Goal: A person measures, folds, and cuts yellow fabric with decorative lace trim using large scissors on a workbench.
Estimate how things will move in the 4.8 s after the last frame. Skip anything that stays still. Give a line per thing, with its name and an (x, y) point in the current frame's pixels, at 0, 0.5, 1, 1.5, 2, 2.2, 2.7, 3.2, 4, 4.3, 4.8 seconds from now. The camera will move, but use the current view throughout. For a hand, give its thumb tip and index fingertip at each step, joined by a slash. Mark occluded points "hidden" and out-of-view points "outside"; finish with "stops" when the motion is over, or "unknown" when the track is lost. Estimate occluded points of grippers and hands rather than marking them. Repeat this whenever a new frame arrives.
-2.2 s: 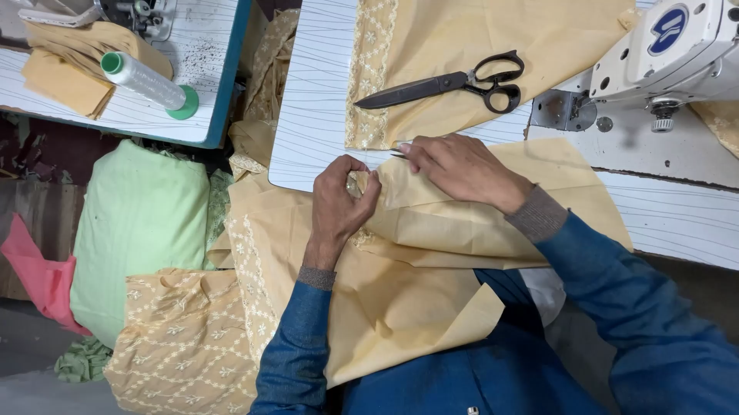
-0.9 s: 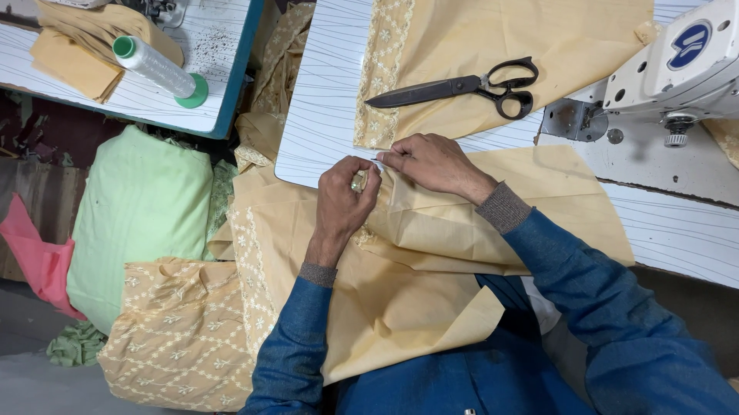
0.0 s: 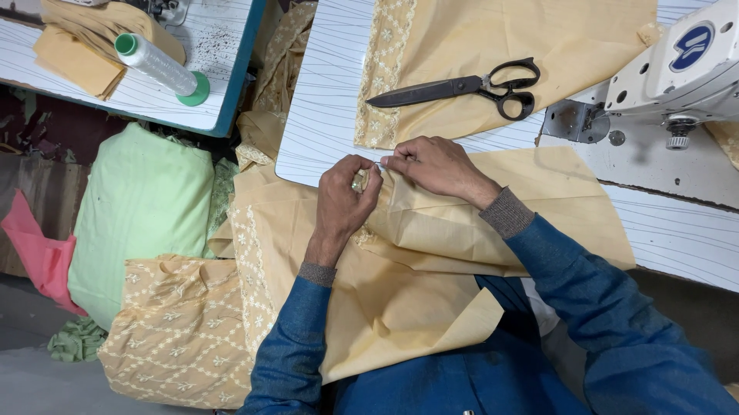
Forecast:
large black scissors: (465, 85) (465, 85) (465, 85) (465, 85) (465, 85) (465, 85) (465, 85) (465, 85) (505, 111) (632, 201) (729, 193)
green thread snips: (385, 163) (584, 168) (727, 179) stops
yellow lace-trimmed fabric piece: (479, 219) (498, 210) (488, 206) (463, 181) (446, 158) (426, 160) outside (363, 307) (393, 314) stops
yellow lace-trimmed fabric piece: (491, 40) (491, 40) (491, 40) (491, 40) (491, 40) (491, 40) (491, 40) (491, 40) (484, 71) (465, 105) (464, 136)
left hand: (374, 168)/(376, 172) (380, 161)/(371, 175) (376, 141)/(378, 134) (314, 117)/(314, 111) (191, 78)/(195, 84) outside outside (205, 248)/(200, 242) (415, 210)/(405, 150) (391, 194)/(351, 208) (423, 214)/(439, 184)
right hand: (386, 161)/(404, 179) (556, 172)/(566, 171) (528, 185)/(533, 163) (499, 140)/(508, 120) (610, 174)/(593, 98) (640, 83)/(623, 63) (631, 315)/(599, 277) (415, 246)/(426, 215) (507, 129)/(513, 101) (636, 216)/(644, 192) (594, 205)/(600, 200)

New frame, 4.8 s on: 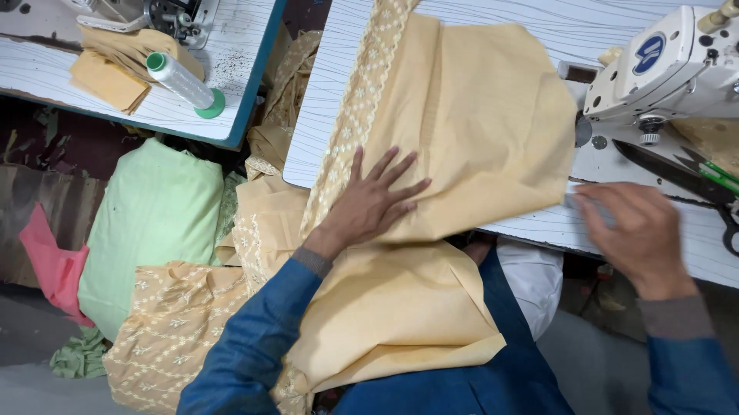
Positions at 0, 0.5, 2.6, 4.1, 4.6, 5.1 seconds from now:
large black scissors: (696, 183) (696, 183) (696, 183) hidden hidden (572, 184)
yellow lace-trimmed fabric piece: (450, 133) (444, 159) (445, 160) (471, 211) stops
yellow lace-trimmed fabric piece: hidden hidden (434, 14) (468, 73) stops
left hand: (416, 208)/(430, 181) (408, 101)/(389, 71) (322, 31)/(319, 40) (416, 198)/(418, 178) (415, 187)/(406, 172) (399, 179)/(401, 175)
right hand: (576, 198)/(581, 193) (453, 149)/(467, 111) outside unknown

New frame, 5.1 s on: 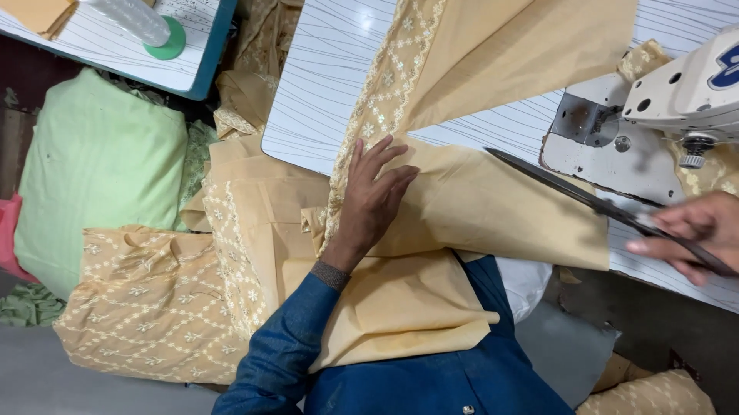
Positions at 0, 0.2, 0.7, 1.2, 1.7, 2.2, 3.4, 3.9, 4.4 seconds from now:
large black scissors: (606, 209) (527, 168) (431, 136) (422, 131) (433, 132) (464, 65) (493, 107) stops
yellow lace-trimmed fabric piece: (479, 207) (479, 207) (479, 207) (479, 207) (479, 207) (479, 207) outside (401, 305) (362, 332)
left hand: (410, 176)/(413, 173) (410, 179)/(413, 177) (410, 181)/(412, 169) (408, 178)/(413, 168) (415, 175)/(409, 167) (391, 158)/(389, 141) (38, 338)/(55, 341) (266, 213)/(230, 201) (256, 195)/(234, 167)
right hand: (626, 253)/(647, 263) (559, 185)/(598, 209) (464, 165)/(487, 185) (450, 159)/(490, 180) (457, 173)/(468, 184) (493, 120)/(508, 99) outside (476, 231)/(486, 225) (388, 341)/(373, 296)

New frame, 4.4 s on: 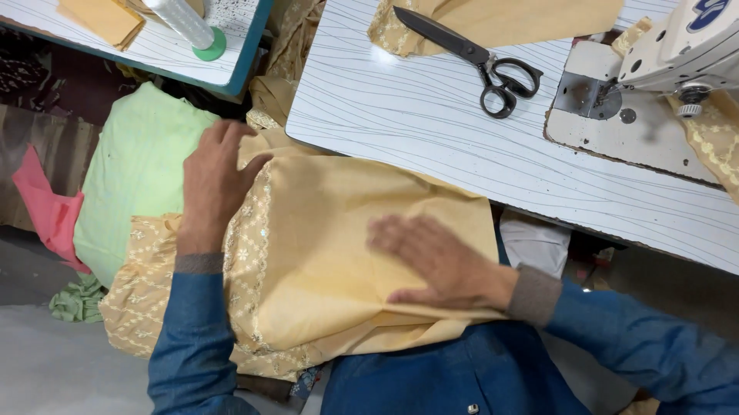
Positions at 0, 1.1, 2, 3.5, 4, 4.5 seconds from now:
large black scissors: (476, 55) (655, 164) (693, 165) stops
yellow lace-trimmed fabric piece: (358, 248) (361, 185) stops
yellow lace-trimmed fabric piece: (502, 21) (479, 59) (482, 158) (451, 84) (455, 153) (468, 145)
yellow lace-trimmed fabric piece: hidden hidden hidden hidden outside (498, 16)
left hand: (271, 161)/(252, 132) (411, 153)/(396, 123) (400, 72)/(358, 43) (357, 8)/outside (365, 95)/(367, 68) (376, 110)/(364, 89)
right hand: (391, 292)/(376, 247) (673, 182)/(671, 155) (499, 129)/(502, 98) unknown

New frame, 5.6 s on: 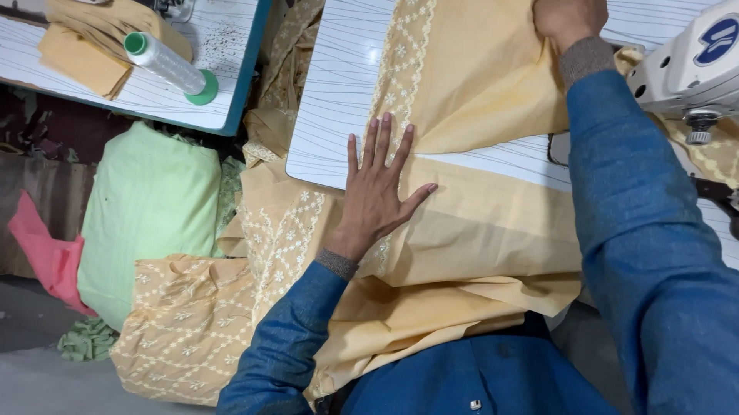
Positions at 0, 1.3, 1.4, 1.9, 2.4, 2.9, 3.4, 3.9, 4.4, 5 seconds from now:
large black scissors: (714, 191) (714, 191) (714, 191) (714, 191) (714, 191) (714, 191) (691, 189) (708, 196) (659, 197) (525, 165)
yellow lace-trimmed fabric piece: (485, 75) (510, 31) (512, 23) (534, 30) (504, 67) (491, 65) (502, 65) stops
left hand: (438, 186)/(413, 125) (428, 164)/(404, 105) (429, 165)/(404, 104) (428, 165)/(403, 104) (418, 165)/(388, 105) (421, 166)/(384, 105) (435, 182)/(407, 117) (424, 146)/(390, 96) (431, 181)/(414, 166) (419, 182)/(413, 174)
right hand: (522, 5)/outside (515, 58)/(518, 52) (517, 49)/(524, 45) outside/(723, 14) (493, 136)/(609, 86) (496, 117)/(534, 68) (714, 202)/(730, 182) outside (678, 247)/(700, 249) (549, 188)/(584, 202)

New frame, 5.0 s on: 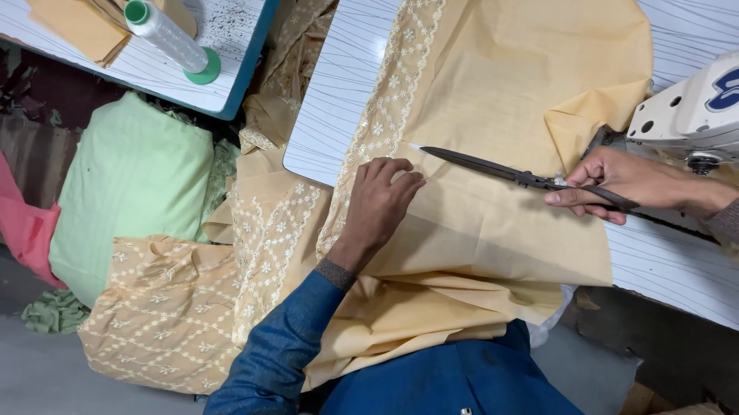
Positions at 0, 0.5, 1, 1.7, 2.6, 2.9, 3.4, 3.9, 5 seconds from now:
large black scissors: (531, 180) (496, 165) (440, 145) (444, 145) (473, 101) (481, 103) (487, 114) (487, 114) (480, 112)
yellow lace-trimmed fabric piece: (473, 225) (473, 225) (473, 225) (473, 225) (473, 225) (473, 225) (474, 230) (409, 346) (390, 287)
left hand: (423, 185)/(417, 177) (420, 178)/(416, 172) (418, 178)/(414, 170) (418, 178)/(417, 171) (421, 179)/(414, 167) (405, 173)/(400, 152) (416, 180)/(404, 169) outside (401, 167)/(399, 138)
right hand: (552, 205)/(585, 223) (507, 179)/(554, 198) (454, 165)/(491, 183) (455, 167)/(496, 182) (480, 139)/(524, 136) (516, 142)/(518, 113) (537, 225)/(546, 205) (640, 399)/(690, 399) (471, 123)/(476, 89)

